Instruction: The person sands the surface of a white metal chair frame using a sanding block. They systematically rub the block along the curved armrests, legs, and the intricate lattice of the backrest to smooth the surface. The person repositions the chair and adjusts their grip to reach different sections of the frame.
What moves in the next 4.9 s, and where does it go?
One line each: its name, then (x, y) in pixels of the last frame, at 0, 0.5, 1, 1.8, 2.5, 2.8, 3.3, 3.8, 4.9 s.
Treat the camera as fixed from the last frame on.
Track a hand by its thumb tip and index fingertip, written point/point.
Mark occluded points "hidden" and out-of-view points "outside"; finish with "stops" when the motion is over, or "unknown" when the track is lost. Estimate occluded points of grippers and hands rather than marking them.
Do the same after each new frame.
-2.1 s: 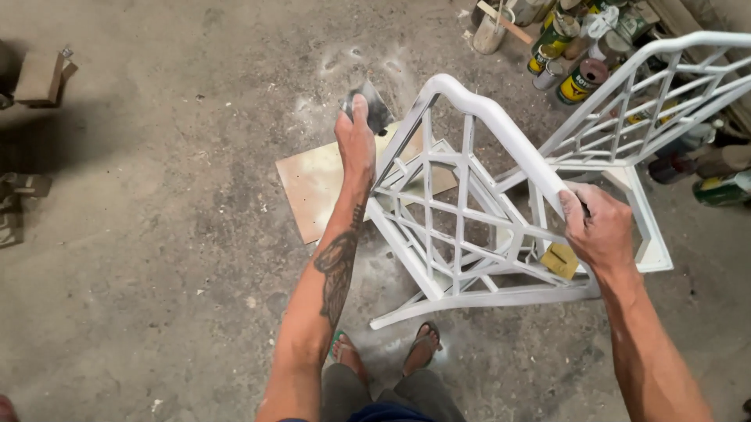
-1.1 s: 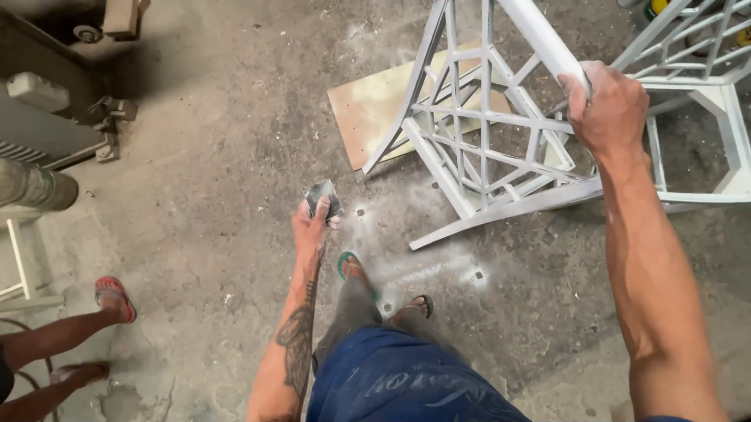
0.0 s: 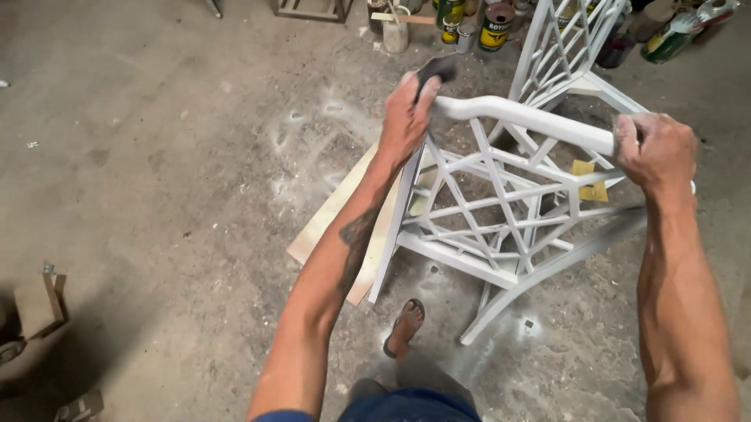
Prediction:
white lattice-back chair frame: (507, 197) (520, 153) (498, 133) (510, 158) (513, 159) (513, 164) (513, 159) (511, 164) (510, 167)
dark gray sanding block: (438, 71) (489, 20) (547, 25) (489, 107) (525, 106) (541, 110) (541, 113) (540, 104) (545, 100)
left hand: (434, 83)/(445, 79) (482, 28)/(478, 40) (492, 51)/(491, 48) (480, 45)/(468, 67) (479, 45)/(464, 68) (477, 46)/(460, 68) (479, 44)/(463, 68) (475, 51)/(461, 73) (475, 54)/(462, 73)
right hand: (626, 119)/(628, 140) (556, 40)/(564, 39) (540, 16)/(555, 17) (480, 99)/(495, 95) (516, 99)/(534, 94) (548, 102)/(543, 108) (547, 116)/(540, 126) (557, 101)/(544, 113) (565, 91)/(560, 98)

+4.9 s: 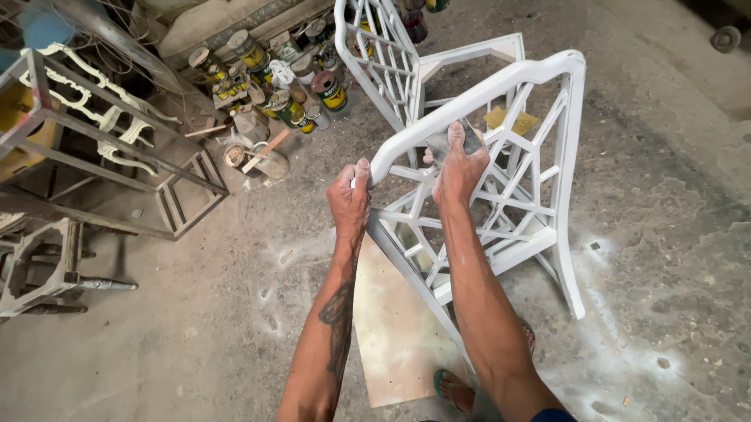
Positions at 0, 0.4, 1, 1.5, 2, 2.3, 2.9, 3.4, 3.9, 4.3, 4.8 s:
white lattice-back chair frame: (483, 205) (479, 204) (483, 206) (484, 213) (480, 216) (478, 219) (468, 220) (465, 215) (474, 211) stops
dark gray sanding block: (453, 142) (439, 151) (455, 144) (458, 152) (445, 164) (450, 163) (487, 145) (481, 163) (518, 122) stops
left hand: (364, 163)/(370, 182) (364, 166)/(369, 185) (366, 167)/(371, 186) (370, 173)/(374, 191) (375, 178)/(377, 195) (377, 180)/(378, 196) (378, 181)/(380, 197) (371, 179)/(375, 194) (371, 179)/(375, 199) stops
right hand: (461, 124)/(460, 130) (439, 127)/(439, 138) (452, 122)/(456, 133) (456, 128)/(469, 133) (438, 141)/(450, 143) (438, 142)/(455, 146) (481, 125)/(491, 131) (479, 143)/(497, 152) (531, 101)/(526, 109) (528, 98)/(530, 115) (527, 102)/(533, 121)

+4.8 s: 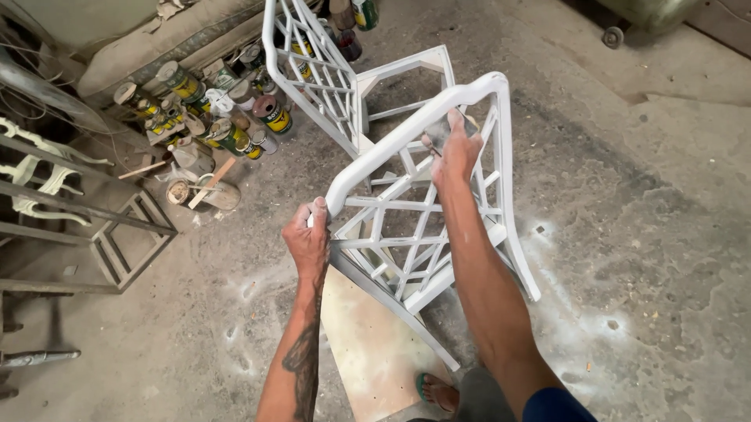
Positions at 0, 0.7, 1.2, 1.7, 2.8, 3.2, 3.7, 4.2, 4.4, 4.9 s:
dark gray sanding block: (449, 132) (453, 132) (453, 132) (458, 130) (464, 130) (466, 133) (488, 128) (489, 129) (492, 128) (482, 132)
right hand: (451, 110)/(461, 126) (456, 109)/(458, 118) (454, 113)/(457, 118) (459, 112)/(458, 113) (466, 114)/(466, 114) (468, 113)/(465, 112) (488, 113)/(488, 123) (496, 108)/(491, 116) (497, 107)/(492, 115) (488, 114)/(489, 119)

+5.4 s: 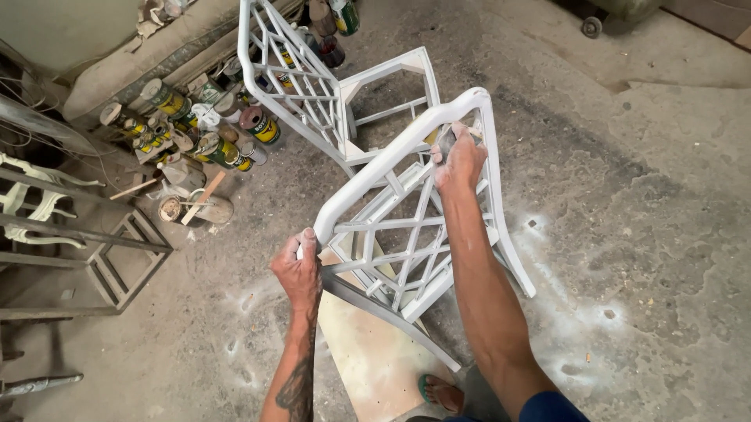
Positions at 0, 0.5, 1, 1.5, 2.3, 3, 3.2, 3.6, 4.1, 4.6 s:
white lattice-back chair frame: (414, 230) (415, 230) (414, 229) (412, 227) (398, 229) (390, 211) (399, 204) (400, 212) (407, 214) (416, 208)
dark gray sanding block: (454, 141) (442, 145) (447, 154) (447, 145) (454, 191) (443, 151) (433, 140) (421, 159) (440, 125) (439, 124)
left hand: (307, 229)/(314, 245) (308, 230)/(315, 247) (308, 231)/(315, 247) (312, 234)/(319, 250) (295, 213)/(303, 224) (324, 156)/(309, 171) (328, 149)/(315, 174) (326, 154)/(313, 182) (332, 159)/(319, 187) (337, 160)/(323, 189)
right hand: (456, 125)/(457, 128) (446, 128)/(449, 132) (448, 132)/(449, 137) (440, 137)/(438, 136) (440, 178)/(444, 182) (438, 148)/(430, 142) (433, 143)/(416, 128) (436, 155)/(413, 144) (428, 116)/(430, 118) (431, 107)/(432, 117)

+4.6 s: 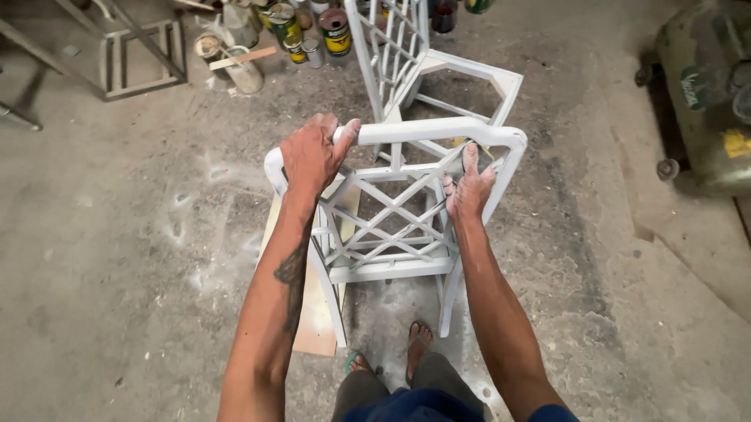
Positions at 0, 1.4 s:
dark gray sanding block: (467, 159) (407, 161)
right hand: (472, 140)/(466, 149) (388, 150)/(398, 166)

